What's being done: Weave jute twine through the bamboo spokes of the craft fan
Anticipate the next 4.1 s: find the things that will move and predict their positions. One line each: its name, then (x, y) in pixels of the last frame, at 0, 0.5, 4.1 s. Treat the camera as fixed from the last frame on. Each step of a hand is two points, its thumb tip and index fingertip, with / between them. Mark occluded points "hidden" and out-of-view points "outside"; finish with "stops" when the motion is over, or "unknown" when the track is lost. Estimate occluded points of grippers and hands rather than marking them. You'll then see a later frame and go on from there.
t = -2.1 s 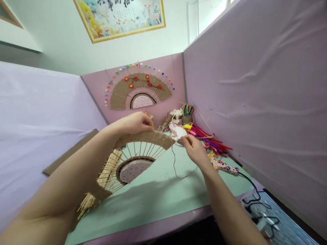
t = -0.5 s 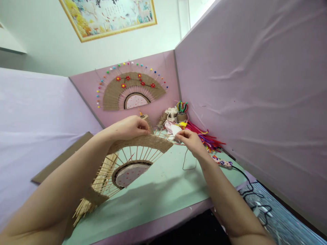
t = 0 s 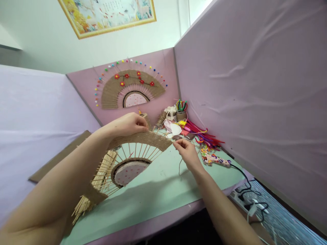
woven jute and bamboo craft fan: (127, 156) (129, 157) (104, 164)
loose strand of jute twine: (180, 164) (179, 166) (149, 182)
left hand: (147, 130)/(146, 133) (151, 131)/(150, 134) (72, 217)/(73, 208)
right hand: (173, 142)/(174, 145) (175, 146)/(174, 144) (51, 215)/(60, 209)

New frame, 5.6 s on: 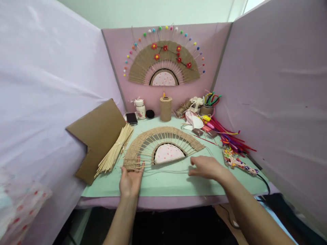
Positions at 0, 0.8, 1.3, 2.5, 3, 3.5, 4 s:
woven jute and bamboo craft fan: (162, 143) (164, 146) (164, 148) (161, 147) (166, 146) (160, 149) (162, 150)
loose strand of jute twine: (169, 171) (160, 174) (160, 174) (160, 174) (160, 174) (166, 183) (162, 182)
left hand: (122, 166)/(128, 155) (127, 169)/(132, 160) (126, 168)/(131, 158) (126, 168)/(130, 159) (127, 169)/(132, 160) (120, 171)/(130, 160) (127, 174)/(135, 169)
right hand: (192, 173)/(194, 169) (158, 139)/(163, 130) (143, 148)/(147, 138) unknown

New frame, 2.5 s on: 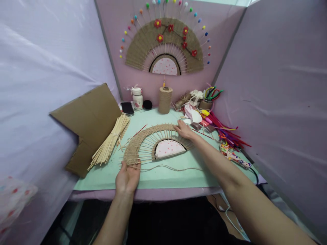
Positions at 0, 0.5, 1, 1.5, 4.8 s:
woven jute and bamboo craft fan: (161, 140) (166, 139) (162, 141) (165, 143) (161, 151)
floral patterned hot glue gun: (234, 157) (234, 157) (234, 157) (234, 157) (154, 195)
loose strand of jute twine: (176, 169) (176, 169) (176, 178) (171, 177) (170, 179)
left hand: (123, 160)/(128, 151) (125, 161)/(129, 152) (118, 163)/(128, 151) (126, 167)/(134, 161) (142, 199)/(143, 198)

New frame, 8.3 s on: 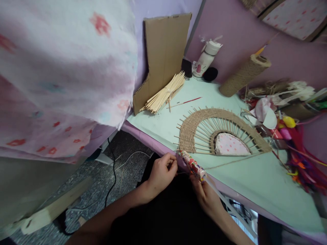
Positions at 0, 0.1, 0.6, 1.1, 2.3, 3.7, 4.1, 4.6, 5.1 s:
woven jute and bamboo craft fan: (222, 131) (222, 131) (222, 131) (222, 131) (222, 131) (222, 131) (222, 131) (222, 131) (230, 133)
floral patterned hot glue gun: (193, 167) (193, 167) (193, 166) (192, 166) (193, 167) (212, 175) (310, 182) (299, 196) (299, 196)
loose strand of jute twine: (225, 164) (225, 164) (224, 164) (224, 164) (224, 164) (235, 164) (212, 168) (212, 171) (240, 164)
left hand: (175, 162)/(176, 164) (175, 162)/(177, 164) (175, 162)/(177, 164) (175, 162)/(176, 164) (175, 162)/(176, 163) (177, 161)/(177, 163) (186, 162)/(180, 158) (186, 163)/(183, 162) (185, 160)/(183, 159)
right hand: (192, 174)/(187, 172) (192, 174)/(187, 169) (192, 174)/(187, 171) (192, 174)/(187, 169) (192, 174)/(187, 173) (207, 183)/(200, 180) (307, 192)/(306, 179) (252, 176)/(252, 157) (196, 160)/(189, 151)

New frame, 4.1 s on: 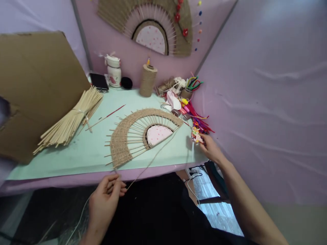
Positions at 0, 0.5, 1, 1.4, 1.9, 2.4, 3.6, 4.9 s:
woven jute and bamboo craft fan: (145, 129) (145, 129) (147, 131) (145, 130) (144, 131) (143, 131) (149, 126) (157, 134)
floral patterned hot glue gun: (197, 136) (199, 146) stops
loose strand of jute twine: (148, 165) (146, 169) (158, 151) (132, 179) (156, 153) (110, 169) (110, 153) (140, 167)
left hand: (121, 179)/(118, 178) (119, 181)/(120, 181) (116, 179)/(116, 178) (112, 176)/(113, 174) (110, 175)/(110, 173) (106, 170)/(107, 171) (105, 157)/(108, 157) (134, 166)/(138, 166)
right hand: (198, 142)/(197, 135) (167, 155)/(163, 142) (129, 170)/(121, 166) (144, 153)/(135, 149) (120, 173)/(115, 170) (117, 171)/(117, 169) (119, 153)/(115, 154) (155, 168)/(153, 170)

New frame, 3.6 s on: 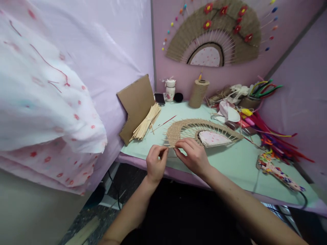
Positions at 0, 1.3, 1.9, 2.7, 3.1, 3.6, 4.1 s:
woven jute and bamboo craft fan: (203, 131) (213, 138) (221, 139) (216, 106) (236, 90) (234, 94) (213, 86)
loose strand of jute twine: (171, 147) (195, 162) (203, 148) (215, 127) (235, 123) (241, 119) hidden
left hand: (167, 149)/(169, 149) (190, 159)/(193, 161) (198, 163)/(196, 162) (205, 100)/(199, 98) (234, 46)/(243, 31) unknown
right hand: (177, 148)/(175, 148) (208, 168)/(207, 167) (220, 174)/(219, 172) (232, 108)/(231, 106) (276, 10)/(274, 21) (223, 49)/(229, 47) (232, 79)/(233, 72)

